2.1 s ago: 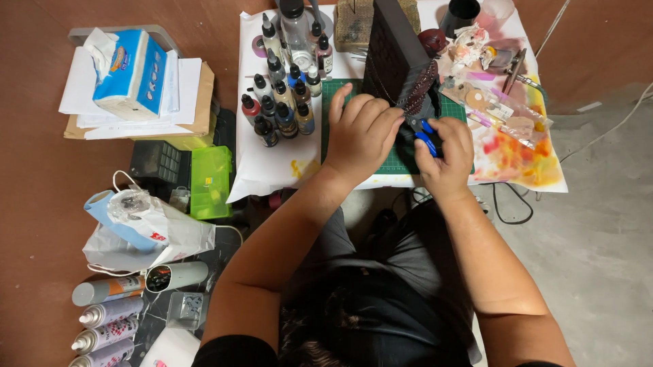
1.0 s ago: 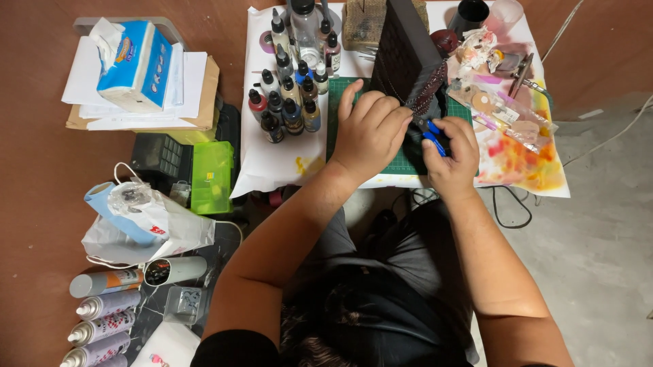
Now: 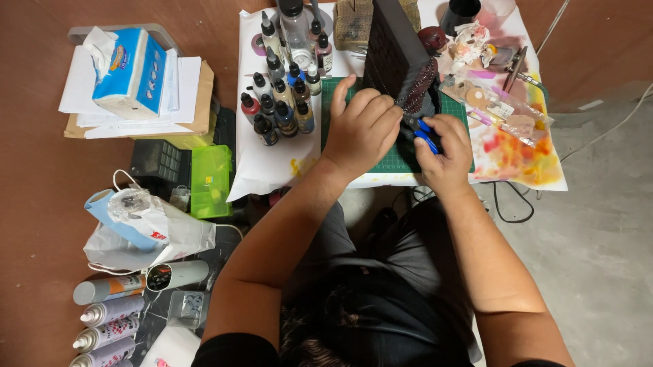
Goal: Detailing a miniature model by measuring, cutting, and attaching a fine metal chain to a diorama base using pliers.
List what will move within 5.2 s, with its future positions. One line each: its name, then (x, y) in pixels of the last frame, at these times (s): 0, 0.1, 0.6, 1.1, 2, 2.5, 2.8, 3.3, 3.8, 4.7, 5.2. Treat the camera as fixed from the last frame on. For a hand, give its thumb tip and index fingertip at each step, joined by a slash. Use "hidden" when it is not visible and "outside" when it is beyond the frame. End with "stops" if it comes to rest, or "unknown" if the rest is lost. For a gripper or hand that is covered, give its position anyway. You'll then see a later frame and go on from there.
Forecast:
blue-handled cutting pliers: (422, 133) (422, 133) (423, 133) (423, 133) (420, 131) (423, 136) (459, 131) (472, 132) (473, 122) (480, 129) (480, 129)
left hand: (399, 112)/(398, 113) (399, 111)/(398, 113) (399, 115)/(398, 112) (399, 114)/(398, 113) (396, 112)/(396, 114) (391, 114)/(391, 115) (375, 124)/(374, 122) outside unknown
right hand: (418, 136)/(426, 121) (417, 136)/(426, 120) (418, 136)/(425, 122) (417, 136)/(423, 122) (418, 135)/(417, 125) (418, 142)/(424, 126) (457, 140)/(467, 122) (466, 139)/(481, 124) (483, 126)/(494, 117) (514, 147)/(515, 137) (444, 258)/(450, 243)

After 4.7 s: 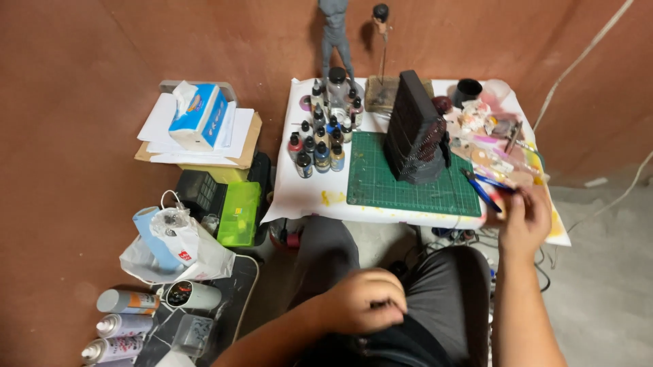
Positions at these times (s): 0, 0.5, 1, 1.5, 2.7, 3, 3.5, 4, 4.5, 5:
dark diorama with red figure bust: (415, 131) (415, 131) (415, 131) (415, 131) (426, 139) stops
left hand: (398, 319)/(399, 319) (348, 285)/(357, 287) (354, 282)/(367, 283) (360, 282)/(371, 284) (416, 104)/(436, 100) (427, 112)/(442, 100) (441, 122)/(438, 106) (395, 141)/(389, 100) (393, 143)/(388, 132) (397, 141)/(392, 129)
right hand: (517, 197)/(518, 189) (456, 302)/(462, 288) (447, 296)/(450, 282) (450, 297)/(451, 283) (450, 296)/(450, 284) (451, 295)/(450, 283) (450, 295)/(450, 283) (468, 263)/(464, 262) (443, 148)/(450, 136) (442, 145)/(448, 133)

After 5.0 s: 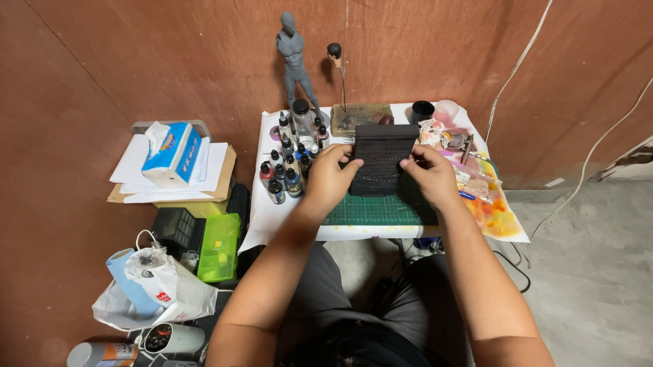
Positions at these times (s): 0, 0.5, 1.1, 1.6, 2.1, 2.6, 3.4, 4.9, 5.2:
fine metal chain: (382, 163) (382, 157) (381, 152) (383, 151) (387, 149) (387, 144) (389, 144) hidden hidden
left hand: (359, 162)/(354, 152) (361, 157)/(357, 133) (355, 153)/(353, 124) (364, 154)/(356, 123) (370, 149)/(358, 121) (370, 145)/(360, 119) (368, 140)/(372, 121) (360, 128)/(362, 107) (376, 128)/(369, 101)
right hand: (402, 162)/(405, 151) (409, 154)/(414, 136) (428, 134)/(416, 128) (451, 130)/(430, 128) (414, 154)/(418, 131) (410, 145)/(418, 126) (411, 146)/(423, 123) (389, 154)/(403, 138) (389, 154)/(405, 138)

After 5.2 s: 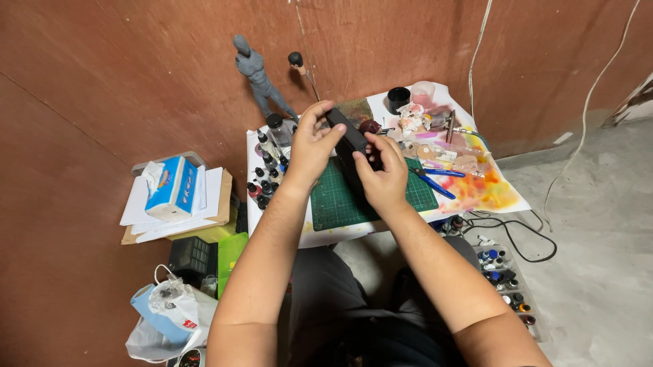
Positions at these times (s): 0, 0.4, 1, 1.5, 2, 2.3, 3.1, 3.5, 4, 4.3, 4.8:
dark diorama with red figure bust: (353, 151) (353, 153) (367, 156) (359, 158) (360, 157) (363, 157) (359, 155) (361, 153) stops
fine metal chain: hidden hidden (380, 159) (364, 168) stops
left hand: (343, 127)/(330, 103) (362, 127)/(339, 96) (361, 131)/(348, 95) (361, 131)/(350, 99) (358, 128)/(351, 108) (359, 127)/(354, 114) (363, 146)/(354, 117) (359, 131)/(360, 116) (356, 129)/(355, 116) (356, 130)/(352, 118) (351, 145)/(352, 119)
right hand: (358, 151)/(369, 133) (364, 154)/(376, 131) (402, 157)/(402, 144) (366, 152)/(369, 153) (388, 148)/(385, 146) (374, 182)/(374, 178) (377, 175)/(373, 173) (387, 169)/(385, 167) (383, 165)/(387, 157) (385, 159)/(388, 155) (387, 155)/(388, 152)

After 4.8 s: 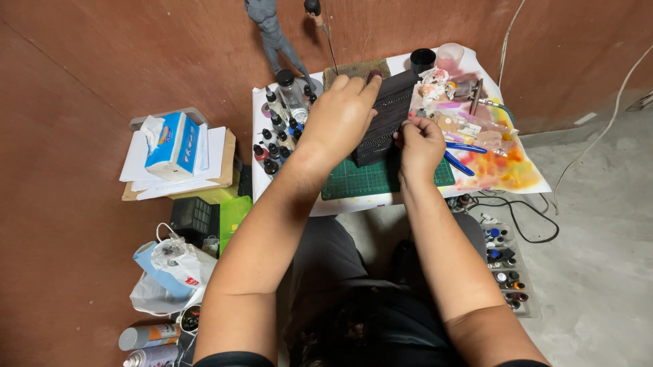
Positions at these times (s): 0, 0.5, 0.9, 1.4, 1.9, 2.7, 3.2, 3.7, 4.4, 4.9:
dark diorama with red figure bust: (387, 118) (388, 118) (388, 116) (388, 116) (389, 117) (384, 119) (374, 123) (371, 126) (371, 128) (364, 127)
fine metal chain: (384, 138) (385, 137) (379, 142) (375, 146) (381, 149) (382, 143) (371, 150) (366, 148) (367, 151) (366, 154)
left hand: (372, 111)/(376, 81) (375, 96)/(378, 81) (376, 96)/(379, 81) (377, 97)/(379, 81) (379, 96)/(379, 81) (375, 100)/(377, 80) (362, 98)/(370, 82) (354, 94)/(368, 82) (351, 105)/(355, 80) (359, 118)/(329, 80)
right hand: (406, 124)/(408, 121) (404, 128)/(404, 127) (395, 131)/(393, 135) (389, 139)/(388, 141) (401, 153)/(399, 149) (419, 163)/(424, 162) (445, 145)/(438, 150) (456, 154)/(461, 148) (453, 186)/(453, 188) (435, 220)/(436, 224)

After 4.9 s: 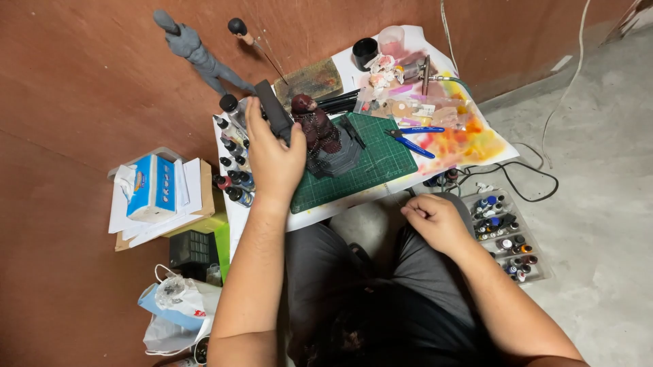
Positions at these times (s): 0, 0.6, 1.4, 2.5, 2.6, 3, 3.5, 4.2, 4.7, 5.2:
fine metal chain: (322, 158) (325, 146) (329, 133) (337, 137) (334, 137) (341, 137) (387, 185) (329, 155) (333, 154) (335, 155)
left hand: (297, 128)/(256, 98) (271, 112)/(259, 92) (285, 101)/(278, 67) (383, 240)/(395, 229) (397, 255)/(408, 237) (390, 263)/(396, 252) (385, 255)/(388, 248) (386, 248)/(388, 245) stops
right hand: (405, 209)/(407, 212) (484, 170)/(483, 176) (575, 151)/(571, 163) (570, 212)/(571, 206) (596, 217)/(596, 207) (539, 246)/(529, 233) (440, 281)/(435, 271) (349, 153)/(351, 154) (357, 149)/(356, 148) (359, 153)/(357, 152)

